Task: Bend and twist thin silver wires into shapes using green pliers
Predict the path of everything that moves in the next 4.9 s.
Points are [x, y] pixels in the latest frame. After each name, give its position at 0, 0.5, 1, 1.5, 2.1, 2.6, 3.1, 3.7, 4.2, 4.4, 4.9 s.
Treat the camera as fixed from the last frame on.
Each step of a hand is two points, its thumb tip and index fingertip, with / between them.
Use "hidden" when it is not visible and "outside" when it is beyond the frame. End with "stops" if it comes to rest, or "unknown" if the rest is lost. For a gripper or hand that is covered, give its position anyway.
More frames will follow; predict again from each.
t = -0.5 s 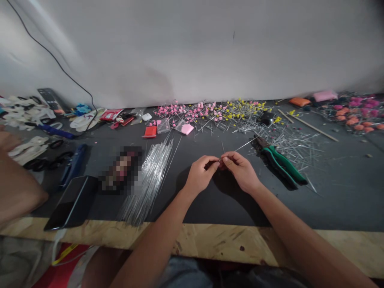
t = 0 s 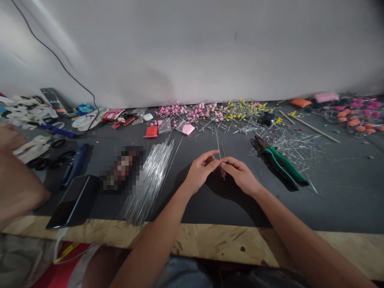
straight twisted silver wire: [219, 154] [202, 150] [202, 153] [201, 153] [206, 154] [205, 152] [205, 151] [201, 151] [205, 156] [202, 162] [198, 169]
thin silver wire: [224, 150] [224, 150] [224, 150] [224, 150] [224, 150] [224, 150] [224, 150] [224, 151] [230, 150] [230, 150] [231, 160]
left hand: [219, 162]/[220, 154] [211, 156]/[212, 155] [215, 159]/[215, 157] [216, 160]/[214, 159] [202, 151]/[200, 150] [185, 145]/[183, 145] [206, 153]/[207, 147] [203, 151]/[205, 153] [210, 160]/[210, 161] [208, 166]/[207, 168] [184, 173]/[185, 173]
right hand: [221, 164]/[219, 169] [221, 164]/[218, 162] [222, 162]/[218, 162] [221, 164]/[218, 167] [221, 163]/[220, 168] [222, 162]/[221, 168] [224, 160]/[221, 165] [229, 161]/[227, 154] [237, 153]/[232, 148] [238, 156]/[233, 151] [252, 175]/[243, 173]

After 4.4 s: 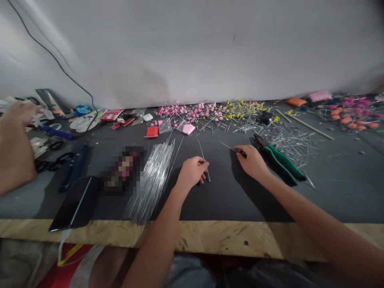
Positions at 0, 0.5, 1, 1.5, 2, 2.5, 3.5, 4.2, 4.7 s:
straight twisted silver wire: [204, 160] [200, 167] [200, 167] [200, 167] [200, 165] [200, 163] stops
thin silver wire: [231, 148] [232, 157] [231, 156] [230, 156] [225, 192] [217, 222] [233, 204] [229, 198] [234, 196]
thin silver wire: [176, 157] [176, 157] [174, 161] [185, 176] [184, 172] stops
left hand: [210, 164]/[209, 166] [186, 172]/[188, 172] [168, 178]/[172, 172] [186, 197]/[189, 189] [200, 197]/[206, 185] [198, 187]/[202, 177] [183, 190]/[183, 182] [196, 195]/[198, 191] [199, 195]/[201, 193]
right hand: [239, 154]/[233, 149] [253, 172]/[243, 170] [246, 179]/[235, 175] [243, 184]/[236, 169] [244, 253]/[229, 223] [250, 266]/[233, 255] [267, 223]/[260, 214] [260, 202]/[259, 195] [258, 195]/[257, 184]

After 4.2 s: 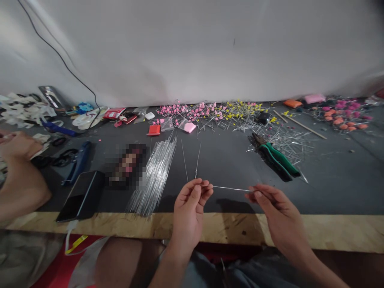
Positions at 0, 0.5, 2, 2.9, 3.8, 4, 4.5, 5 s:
thin silver wire: [229, 188] [234, 185] [231, 176] [224, 180] [224, 177] [224, 174] [224, 158] [225, 158]
left hand: [198, 186]/[200, 183] [201, 187]/[203, 185] [211, 169]/[213, 169] [208, 164]/[209, 165] [206, 166]/[207, 167] [208, 164]/[210, 164] [211, 148]/[213, 151] [212, 152]/[213, 152]
right hand: [257, 194]/[256, 188] [255, 186]/[255, 177] [237, 173]/[226, 181] [244, 171]/[246, 188] [243, 174]/[238, 177] [236, 165]/[231, 174] [236, 144]/[244, 158] [239, 146]/[247, 158]

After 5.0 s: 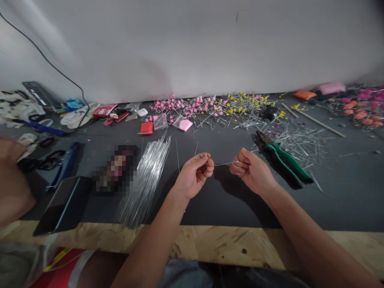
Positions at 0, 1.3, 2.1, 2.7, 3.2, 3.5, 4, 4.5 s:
left hand: [208, 157]/[210, 157] [206, 165]/[207, 163] [209, 159]/[209, 154] [218, 163]/[218, 160] [219, 165]/[220, 164] [221, 167]/[223, 168] [213, 161]/[216, 162] [221, 169]/[223, 168]
right hand: [241, 149]/[249, 164] [241, 150]/[249, 164] [241, 150]/[237, 147] [230, 161]/[227, 159] [227, 164]/[223, 164] [225, 166]/[222, 165] [232, 159]/[228, 158] [231, 158]/[229, 159]

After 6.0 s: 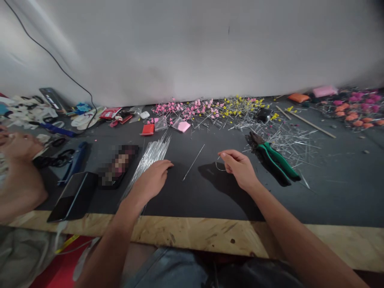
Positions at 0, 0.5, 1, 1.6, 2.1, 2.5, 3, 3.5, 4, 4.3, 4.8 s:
straight twisted silver wire: [194, 162] [202, 162] [200, 150] stops
thin silver wire: [221, 163] [221, 163] [225, 161] [221, 158] [218, 159] [218, 162] [218, 161] [219, 162] [214, 163] [218, 160] [225, 164]
left hand: [166, 172]/[174, 166] [199, 176]/[206, 171] [223, 163]/[225, 160] [218, 160]/[219, 160] [219, 162]/[220, 160] [220, 162]/[221, 160] [216, 162]/[217, 161] [220, 165]/[221, 165] [214, 160]/[215, 160] [217, 160]/[219, 160] [221, 164]/[224, 163]
right hand: [223, 155]/[219, 155] [222, 155]/[218, 157] [227, 150]/[224, 150] [226, 152]/[220, 149] [221, 155]/[221, 155] [220, 158]/[220, 157] [225, 154]/[219, 153] [225, 153]/[221, 159] [216, 169]/[218, 164] [226, 155]/[217, 155] [231, 151]/[223, 156]

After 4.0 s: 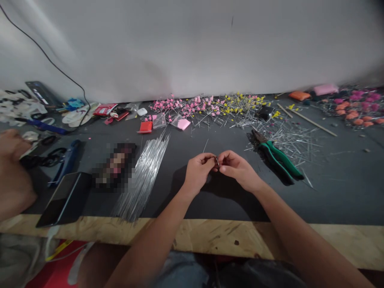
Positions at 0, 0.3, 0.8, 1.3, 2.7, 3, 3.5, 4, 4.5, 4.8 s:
thin silver wire: [217, 162] [221, 159] [229, 163] [229, 163] [220, 159] stops
left hand: [216, 159]/[218, 158] [220, 159]/[222, 159] [225, 163]/[227, 162] [225, 164]/[227, 162] [217, 160]/[218, 163] [216, 162]/[217, 163] [215, 162]/[217, 163] [216, 161]/[217, 163] [215, 159]/[216, 162] [215, 158]/[216, 160]
right hand: [220, 168]/[221, 163] [230, 154]/[221, 154] [235, 150]/[226, 155] [236, 149]/[228, 156] [230, 152]/[224, 156] [232, 157]/[227, 165] [233, 158]/[228, 167] [231, 157]/[227, 165] [228, 156]/[225, 162] [229, 153]/[226, 160]

